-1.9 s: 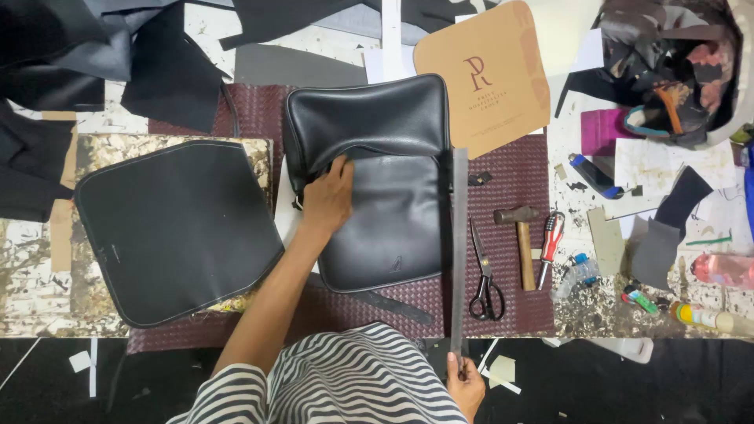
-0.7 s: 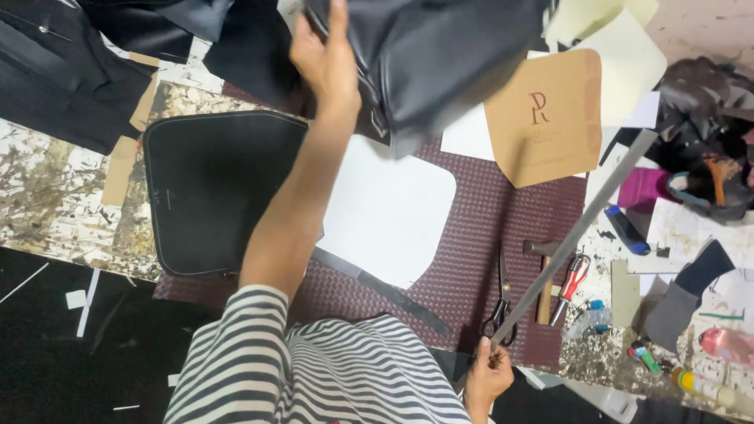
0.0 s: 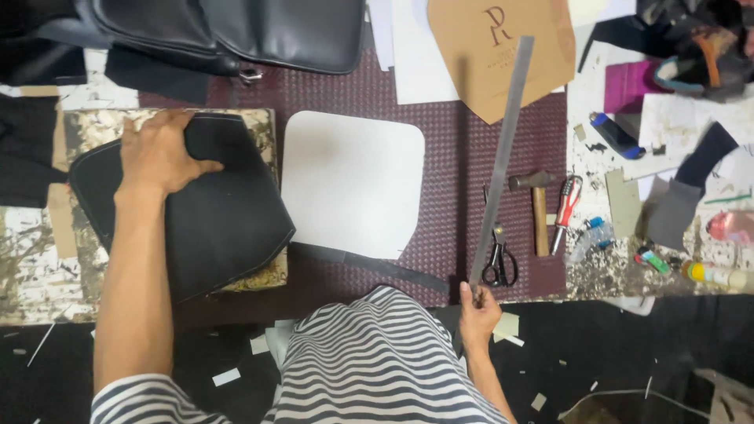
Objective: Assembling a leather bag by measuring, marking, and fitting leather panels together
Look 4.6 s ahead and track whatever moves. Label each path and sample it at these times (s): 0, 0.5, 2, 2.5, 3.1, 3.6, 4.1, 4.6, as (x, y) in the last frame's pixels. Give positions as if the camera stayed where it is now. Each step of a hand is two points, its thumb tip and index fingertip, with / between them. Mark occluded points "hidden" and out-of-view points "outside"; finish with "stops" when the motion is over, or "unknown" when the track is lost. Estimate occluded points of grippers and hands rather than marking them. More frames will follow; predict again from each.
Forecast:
long steel ruler: (495, 188) (527, 216) (448, 220) (448, 218) (445, 216) (447, 216) (445, 225) (447, 240)
black stitched leather panel: (188, 206) (290, 213) (380, 207) (379, 213) (380, 227) stops
left hand: (222, 166)/(192, 112) (319, 192)/(316, 165) (398, 126)/(390, 111) (398, 119)/(390, 105) (398, 116)/(391, 101) (398, 121)/(391, 108) (389, 141)/(384, 131) (379, 158)/(368, 148)
right hand: (466, 285)/(472, 302) (491, 317)/(480, 327) (482, 292)/(488, 303) (483, 310)/(503, 312) (485, 314)/(502, 312) (487, 313)/(506, 311) (495, 313)/(509, 315) (499, 316)/(514, 315)

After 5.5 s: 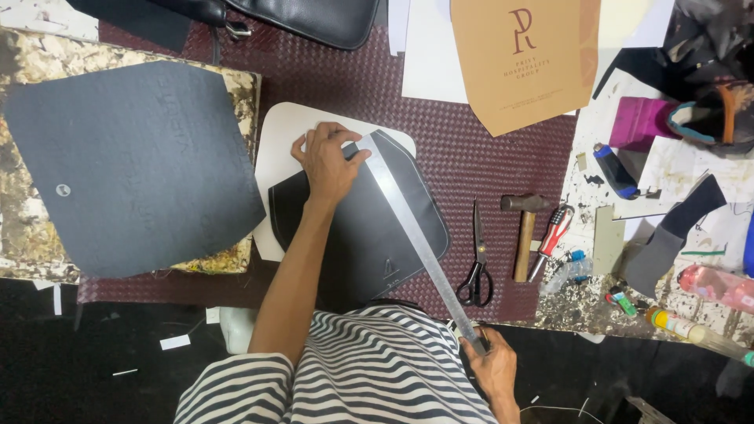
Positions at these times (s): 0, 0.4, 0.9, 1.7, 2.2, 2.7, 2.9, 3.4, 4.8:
thin gold marking pen: hidden hidden hidden (417, 147) (402, 129) stops
right hand: (463, 339)/(475, 335) (462, 341)/(474, 330) (462, 343)/(471, 333) (415, 143)/(415, 138) (387, 130)/(385, 128) stops

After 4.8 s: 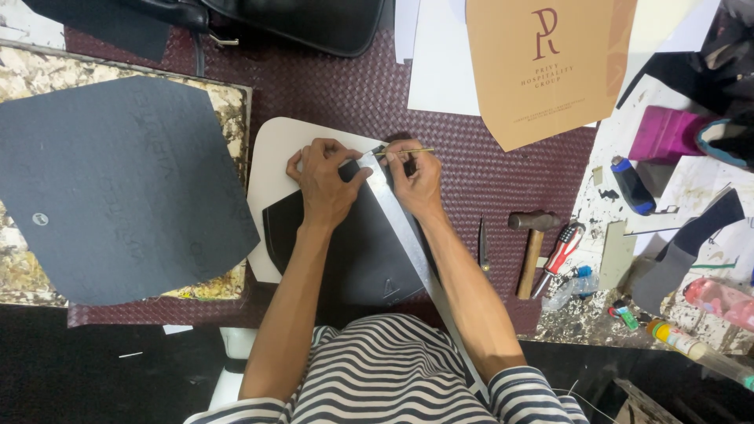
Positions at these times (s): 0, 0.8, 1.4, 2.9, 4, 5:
long steel ruler: (425, 273) (425, 274) (424, 274) (413, 259) (379, 296) (376, 311)
black stitched leather panel: (358, 234) (358, 234) (358, 234) (363, 237) (388, 211) (388, 211)
thin gold marking pen: (404, 151) (404, 150) (404, 151) (445, 296) hidden hidden
left hand: (367, 170)/(358, 159) (367, 171)/(357, 160) (366, 171)/(358, 160) (341, 184)/(335, 179) (301, 214)/(282, 209) (291, 206)/(289, 198)
right hand: (387, 152)/(385, 151) (389, 152)/(386, 150) (388, 152)/(387, 150) (440, 313)/(442, 305) (395, 329)/(405, 315) (391, 337)/(397, 317)

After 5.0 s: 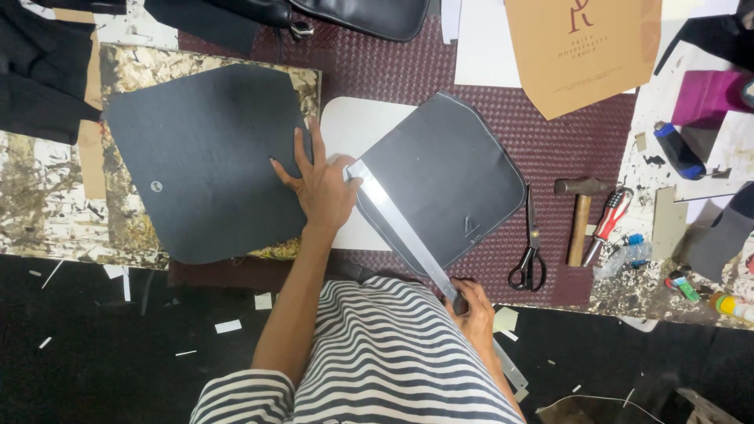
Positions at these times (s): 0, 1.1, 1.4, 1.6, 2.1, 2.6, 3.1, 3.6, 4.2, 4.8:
long steel ruler: (434, 271) (438, 264) (439, 262) (439, 263) (439, 263) (421, 246) stops
left hand: (355, 175)/(353, 169) (354, 172)/(351, 167) (345, 157)/(333, 137) (341, 157)/(332, 140) (345, 163)/(325, 128) (353, 171)/(346, 162) stops
right hand: (447, 299)/(451, 281) (453, 293)/(461, 275) (453, 294)/(458, 276) (454, 292)/(458, 275) (453, 293)/(461, 270) (387, 159)/(386, 151) (371, 156)/(370, 154) stops

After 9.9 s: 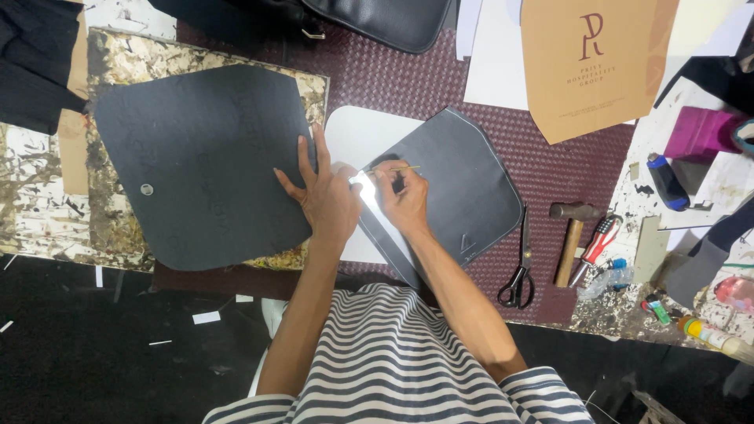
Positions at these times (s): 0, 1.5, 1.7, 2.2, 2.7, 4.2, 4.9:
long steel ruler: (418, 263) (436, 281) (439, 286) (443, 271) (529, 255) (485, 209) (458, 196)
black stitched leather panel: (438, 198) (438, 198) (438, 198) (441, 212) (437, 202) (415, 244) (419, 240)
thin gold marking pen: (394, 168) (475, 280) (469, 307) (487, 321) (529, 291) (536, 246) (516, 207)
left hand: (354, 182)/(341, 169) (357, 186)/(347, 180) (356, 188)/(355, 187) (376, 230)/(364, 204) (396, 246)/(369, 232) (364, 244)/(349, 204) (348, 224)/(332, 202)
right hand: (378, 174)/(377, 172) (467, 291)/(473, 284) (454, 318)/(472, 304) (470, 341)/(482, 334) (503, 311)/(513, 308) (528, 246)/(542, 253) (511, 205)/(522, 207)

